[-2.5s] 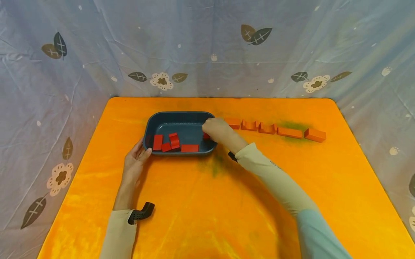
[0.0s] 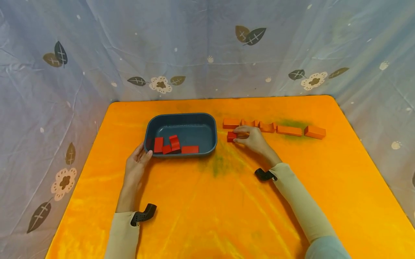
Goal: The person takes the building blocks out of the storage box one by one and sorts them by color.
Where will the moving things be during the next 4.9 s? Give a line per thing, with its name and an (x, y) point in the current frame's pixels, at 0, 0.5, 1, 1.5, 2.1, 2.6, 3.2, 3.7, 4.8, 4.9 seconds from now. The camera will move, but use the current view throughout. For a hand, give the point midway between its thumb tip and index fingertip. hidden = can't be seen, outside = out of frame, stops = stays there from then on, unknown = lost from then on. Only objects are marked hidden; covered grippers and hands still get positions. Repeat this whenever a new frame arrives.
red rectangular block: (190, 150) (190, 150) (190, 150) (189, 149) (193, 142) (213, 130) (250, 131) (249, 136) stops
right hand: (234, 136) (225, 131) (198, 145) (195, 150) (196, 141) (220, 128) (257, 130) (256, 135) (249, 128) (243, 127)

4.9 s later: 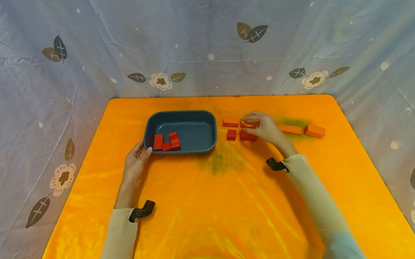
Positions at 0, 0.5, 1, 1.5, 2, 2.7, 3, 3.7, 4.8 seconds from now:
red arch block: (174, 140) (174, 140) (174, 140) (173, 140) (177, 141) (190, 138) (197, 133) (232, 127) (269, 133)
right hand: (243, 125) (207, 129) (187, 133) (172, 135) (176, 136) (192, 136) (202, 131) (241, 125) (278, 132)

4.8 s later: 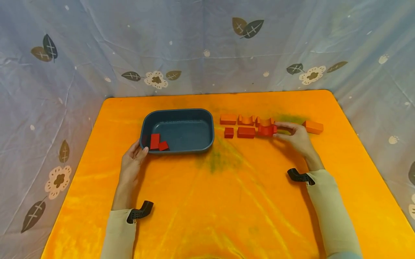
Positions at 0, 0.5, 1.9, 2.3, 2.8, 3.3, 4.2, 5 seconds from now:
small red cube block: (163, 145) (163, 145) (163, 145) (163, 145) (163, 145) (163, 145) (176, 135) (223, 128)
right hand: (276, 130) (275, 133) (220, 126) (189, 135) (170, 143) (164, 145) (179, 134) (227, 127)

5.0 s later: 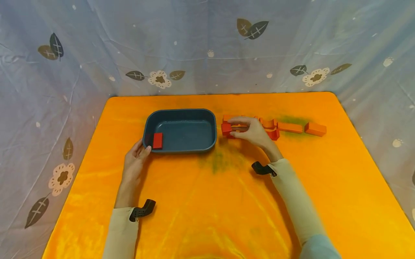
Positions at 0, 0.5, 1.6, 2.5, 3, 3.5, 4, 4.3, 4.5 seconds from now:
small red cube block: (226, 129) (266, 129) (286, 136) stops
right hand: (230, 128) (270, 128) (292, 135) (251, 124) (199, 131) (166, 137) (158, 139) (161, 139) (168, 138)

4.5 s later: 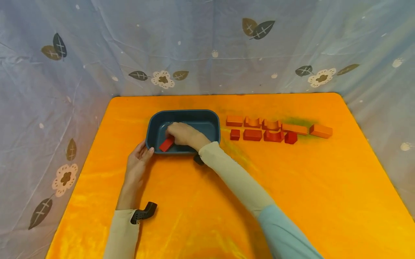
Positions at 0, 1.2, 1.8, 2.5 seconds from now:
red rectangular block: (167, 144) (198, 128) (243, 127) (316, 139)
right hand: (171, 139) (204, 124) (252, 125) (324, 141)

